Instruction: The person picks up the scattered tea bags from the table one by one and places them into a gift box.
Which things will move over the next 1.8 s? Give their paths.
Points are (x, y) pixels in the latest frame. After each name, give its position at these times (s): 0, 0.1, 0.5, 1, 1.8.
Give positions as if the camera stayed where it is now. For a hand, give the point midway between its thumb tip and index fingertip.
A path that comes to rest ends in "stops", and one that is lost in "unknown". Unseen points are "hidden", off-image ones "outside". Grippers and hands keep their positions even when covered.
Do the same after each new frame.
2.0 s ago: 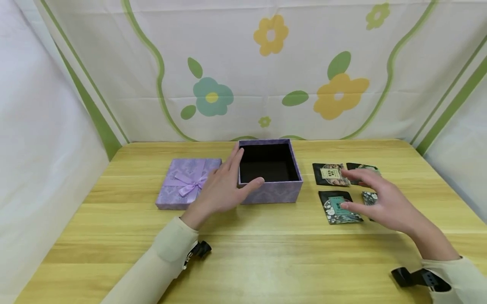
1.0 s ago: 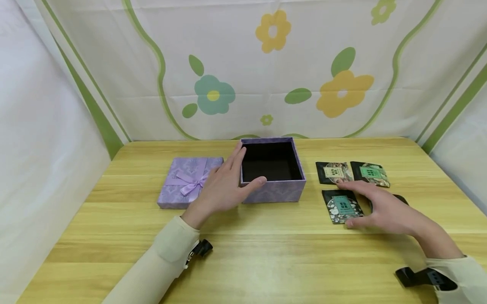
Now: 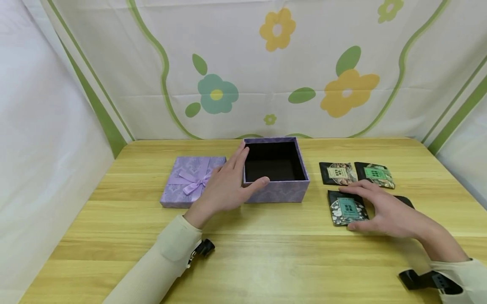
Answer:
black tea packet with teal label: (348, 209) (348, 208) (349, 201) (349, 189) (325, 163)
right hand: (344, 208) (344, 207) (346, 200) (345, 190) (322, 163)

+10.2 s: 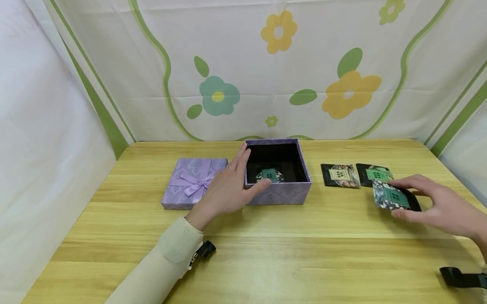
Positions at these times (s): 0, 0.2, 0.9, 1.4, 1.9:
black tea packet with teal label: (396, 197) (393, 190) (367, 174) (344, 163) (317, 153)
right hand: (394, 199) (390, 191) (363, 175) (341, 164) (314, 154)

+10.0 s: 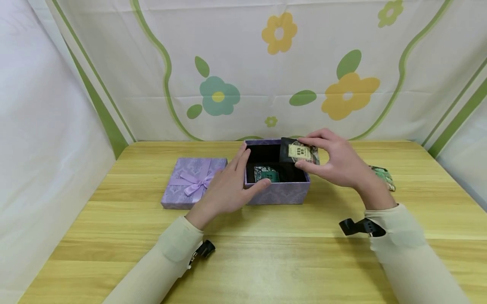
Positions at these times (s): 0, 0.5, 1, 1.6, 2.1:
black tea packet with cream label: (300, 152) (281, 156) (274, 161) (272, 167) (270, 172)
right hand: (299, 153) (281, 157) (273, 161) (270, 166) (269, 167)

